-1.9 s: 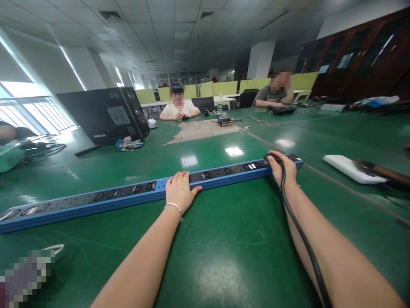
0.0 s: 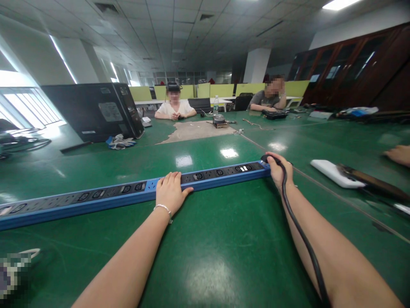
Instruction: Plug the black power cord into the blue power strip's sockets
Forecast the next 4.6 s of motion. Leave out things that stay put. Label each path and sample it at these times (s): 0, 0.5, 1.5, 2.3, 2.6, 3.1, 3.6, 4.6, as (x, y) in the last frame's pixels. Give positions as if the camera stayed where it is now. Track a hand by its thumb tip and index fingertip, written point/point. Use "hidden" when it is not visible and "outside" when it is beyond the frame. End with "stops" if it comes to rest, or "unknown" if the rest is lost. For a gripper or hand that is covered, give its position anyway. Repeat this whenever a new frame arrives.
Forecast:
black power cord: (295, 220) (284, 222) (271, 221) (252, 228) (252, 224) (204, 228) (196, 226) (186, 222)
right hand: (269, 157)/(267, 154) (258, 163)/(256, 158) (238, 162)/(236, 160) (229, 170)/(227, 164) (227, 163)/(227, 158) (184, 174)/(182, 169) (186, 179)/(184, 171) (192, 190)/(187, 176)

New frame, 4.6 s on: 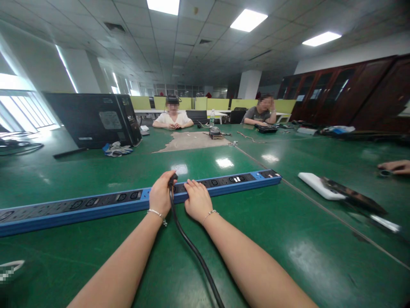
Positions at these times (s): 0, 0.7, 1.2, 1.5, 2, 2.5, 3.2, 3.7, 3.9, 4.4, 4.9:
black power cord: (181, 232) (137, 253) (141, 258) (131, 254) (91, 272) (91, 274) (94, 279) (126, 266) (136, 262) stops
left hand: (173, 180)/(176, 171) (147, 191)/(150, 183) (153, 195)/(155, 187) (123, 185)/(120, 176) (107, 196)/(108, 187) (105, 198)/(106, 189) (108, 201)/(113, 194) (141, 191)/(141, 181) (149, 190)/(150, 181) (151, 193)/(155, 186) (148, 192)/(151, 185)

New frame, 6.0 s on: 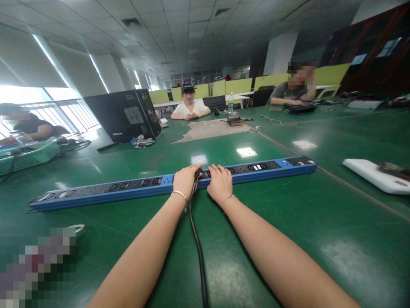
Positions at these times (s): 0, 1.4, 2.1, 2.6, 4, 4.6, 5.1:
black power cord: (194, 231) (268, 229) (258, 227) (267, 222) (301, 227) (315, 227) (322, 222)
left hand: (200, 173)/(202, 166) (199, 182)/(193, 172) stops
right hand: (212, 180)/(209, 168) (246, 162)/(244, 157) (242, 171)/(238, 163) (259, 159)/(256, 153) (275, 162)/(273, 157) (286, 160)/(283, 156) (300, 155)/(296, 150)

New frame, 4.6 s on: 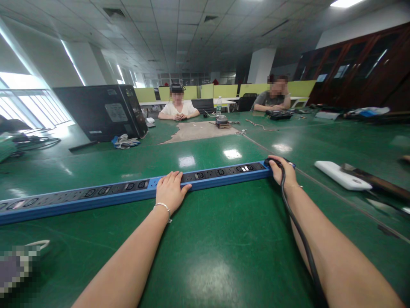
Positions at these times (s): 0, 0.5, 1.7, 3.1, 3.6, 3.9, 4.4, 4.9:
black power cord: (295, 222) (301, 217) (285, 224) (252, 229) (259, 224) (234, 229) (201, 232) (189, 230)
left hand: (189, 184)/(183, 173) (190, 184)/(182, 174) (190, 184)/(183, 174) (190, 184)/(183, 174) (190, 185)/(183, 174) (190, 185)/(183, 174) (184, 182)/(183, 174) (183, 179)/(180, 166)
right hand: (271, 162)/(268, 158) (282, 157)/(279, 153) (261, 164)/(258, 159) (230, 169)/(227, 164) (240, 161)/(237, 156) (202, 167)/(199, 164) (184, 171)/(183, 168) (186, 173)/(185, 168)

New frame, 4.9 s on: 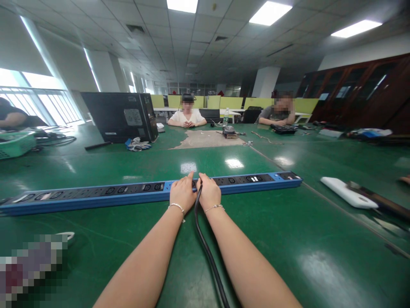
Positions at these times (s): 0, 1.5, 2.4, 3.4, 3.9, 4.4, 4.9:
black power cord: (201, 234) (175, 242) (168, 247) (125, 257) (124, 259) (124, 255) (160, 252)
left hand: (196, 184)/(193, 171) (169, 178)/(165, 171) (173, 187)/(171, 179) (131, 186)/(128, 180) (135, 189)/(132, 182) (125, 184)/(121, 177) (169, 183)/(166, 176)
right hand: (200, 179)/(198, 174) (209, 194)/(206, 179) stops

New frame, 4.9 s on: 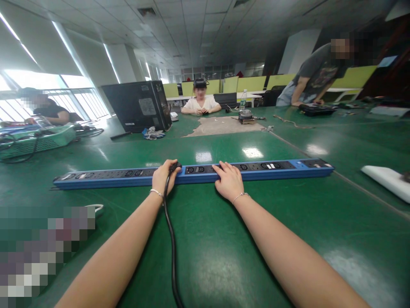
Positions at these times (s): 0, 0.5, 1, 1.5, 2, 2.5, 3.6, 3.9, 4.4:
black power cord: (171, 228) (172, 227) (171, 228) (171, 225) (190, 222) (204, 223) (207, 224) (208, 224) (211, 224)
left hand: (179, 168)/(177, 162) (179, 169)/(178, 163) (180, 171)/(179, 166) (181, 172)/(181, 166) (206, 169)/(205, 162) (211, 166)/(209, 160) (208, 170)/(210, 166) (207, 172)/(212, 166) (207, 173)/(207, 166)
right hand: (219, 180)/(213, 167) (219, 180)/(213, 167) (219, 180)/(213, 167) (225, 177)/(223, 164) (225, 176)/(223, 163) (225, 176)/(222, 163) (211, 178)/(208, 160) (208, 173)/(211, 159) (210, 169)/(208, 162)

